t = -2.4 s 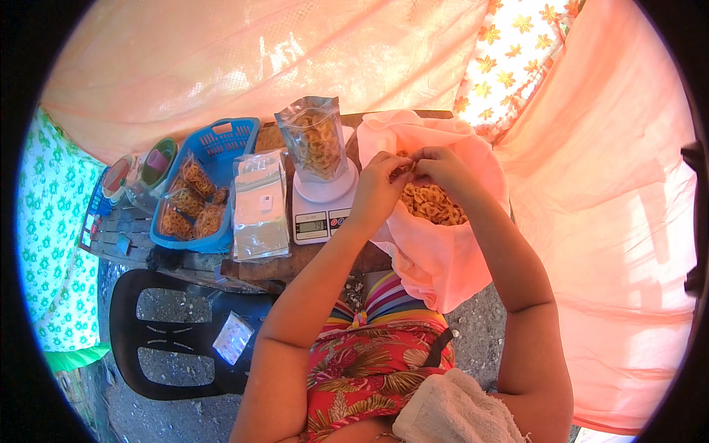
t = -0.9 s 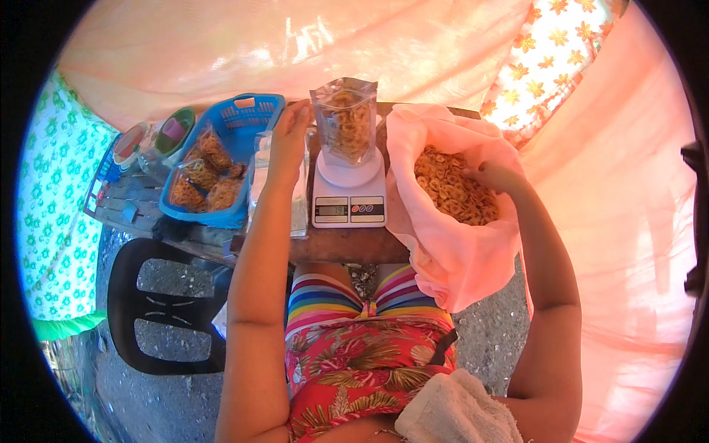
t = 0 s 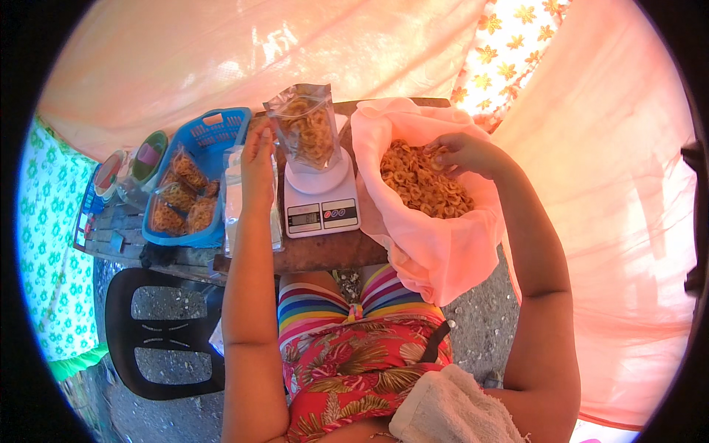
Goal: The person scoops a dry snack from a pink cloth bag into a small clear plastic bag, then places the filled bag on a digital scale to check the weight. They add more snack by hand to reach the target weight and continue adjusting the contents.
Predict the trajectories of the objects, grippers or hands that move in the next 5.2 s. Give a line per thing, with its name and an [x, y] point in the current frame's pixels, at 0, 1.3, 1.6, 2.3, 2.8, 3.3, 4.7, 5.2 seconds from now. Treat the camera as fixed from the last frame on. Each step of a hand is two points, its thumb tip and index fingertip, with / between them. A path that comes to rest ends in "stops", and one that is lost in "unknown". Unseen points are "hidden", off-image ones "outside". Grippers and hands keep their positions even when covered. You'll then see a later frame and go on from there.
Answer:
golden snack chip: hidden [379, 114] [375, 125] [411, 140] hidden hidden hidden hidden
left hand: [267, 129]/[271, 121] [260, 138]/[255, 125] [353, 145]/[349, 129] [407, 150]/[406, 136] [304, 85]/[305, 80] [269, 98]/[267, 87] [279, 134]/[280, 125] [278, 135]/[282, 128]
right hand: [437, 161]/[428, 156] [383, 109]/[378, 111] [382, 117]/[375, 118] [413, 134]/[403, 130] [348, 76]/[332, 65] [354, 71]/[346, 66] [420, 162]/[414, 159] [430, 147]/[423, 149]

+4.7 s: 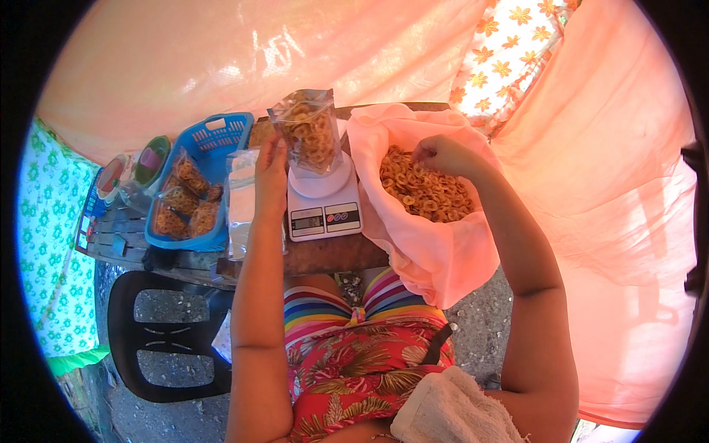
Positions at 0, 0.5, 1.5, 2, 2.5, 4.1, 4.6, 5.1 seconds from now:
right hand: [421, 165]/[415, 162] [431, 151]/[423, 153] [433, 183]/[423, 176] [433, 179]/[425, 175] [363, 92]/[363, 87] [415, 179]/[415, 174] [416, 184]/[409, 178] [384, 90]/[376, 89]

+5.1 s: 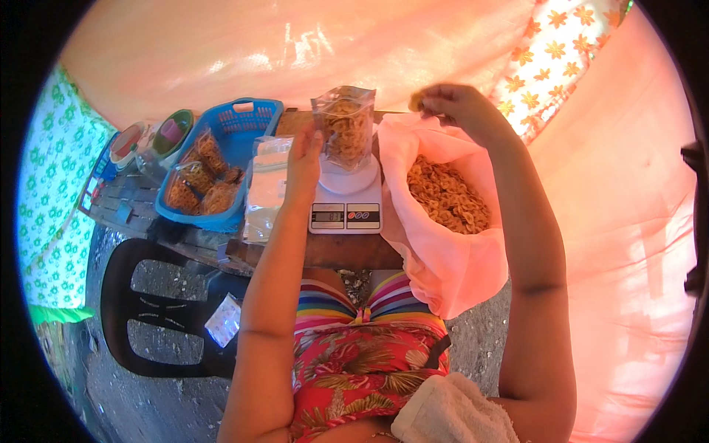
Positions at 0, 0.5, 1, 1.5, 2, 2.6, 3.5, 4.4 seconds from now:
left hand: [320, 132]/[317, 121] [316, 130]/[318, 119] [310, 130]/[312, 118] [306, 129]/[307, 121] [300, 130]/[299, 119] [300, 132]/[301, 121] [301, 133]/[302, 123] [313, 134]/[313, 125]
right hand: [424, 101]/[416, 99] [367, 84]/[355, 78] [434, 213]/[424, 189] [467, 194]/[462, 187] [457, 186]/[456, 188] [441, 187]/[439, 181] [463, 183]/[460, 178] [380, 83]/[381, 77]

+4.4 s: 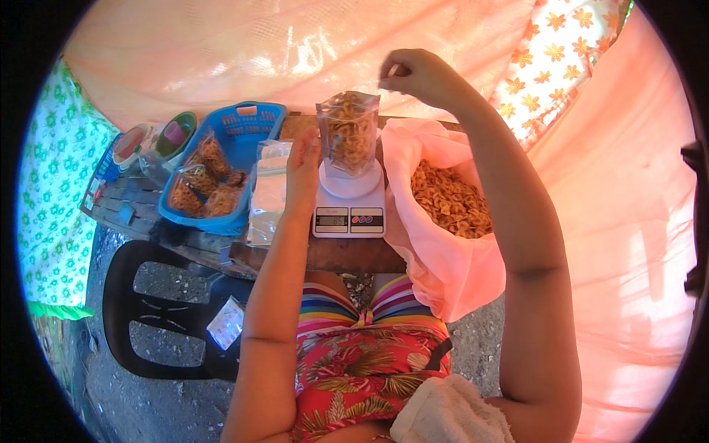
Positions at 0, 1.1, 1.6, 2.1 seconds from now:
right hand: [384, 88]/[384, 82] [466, 193]/[463, 190] [459, 211]/[461, 208] [460, 202]/[463, 199]

